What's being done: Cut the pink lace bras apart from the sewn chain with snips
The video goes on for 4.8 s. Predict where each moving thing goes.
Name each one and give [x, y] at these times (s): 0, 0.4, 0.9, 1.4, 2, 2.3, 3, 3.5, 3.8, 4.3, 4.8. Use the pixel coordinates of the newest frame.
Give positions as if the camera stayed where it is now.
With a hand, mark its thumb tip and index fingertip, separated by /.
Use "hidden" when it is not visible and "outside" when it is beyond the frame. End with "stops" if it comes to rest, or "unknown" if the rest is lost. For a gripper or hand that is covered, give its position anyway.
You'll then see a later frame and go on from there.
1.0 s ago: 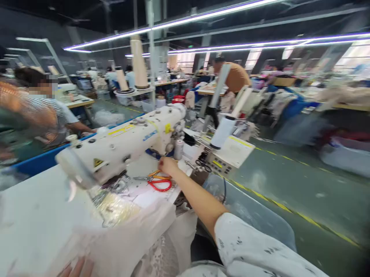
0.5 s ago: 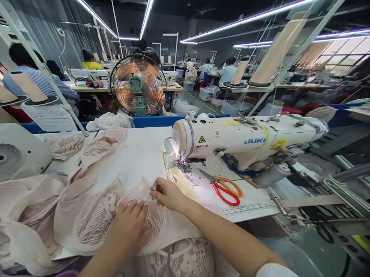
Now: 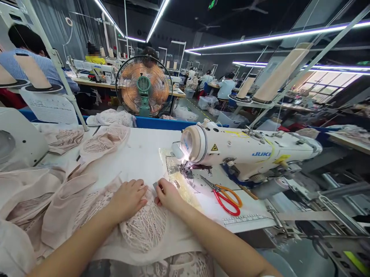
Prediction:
small gray metal thread snips: [156, 187] [147, 185] [146, 186] [152, 188] [150, 186] [156, 189] [156, 190] [149, 188] [151, 190] [164, 196] [165, 197]
left hand: [144, 197]/[147, 188] [144, 204]/[150, 193] [144, 205]/[151, 192] [147, 206]/[150, 192] [147, 205]/[150, 192] [146, 205]/[150, 192] [151, 211]/[153, 194] [155, 219]/[155, 202] [155, 220]/[155, 202] [152, 219]/[157, 200] [152, 217]/[158, 199]
right hand: [157, 187]/[155, 190] [151, 185]/[150, 187] [150, 186]/[149, 187] [159, 194]/[157, 194] [156, 192]/[153, 192] [163, 197]/[159, 196] [160, 193]/[159, 194] [155, 197]/[153, 195] [156, 198]/[155, 198] [171, 202]/[168, 206] [173, 204]/[170, 208]

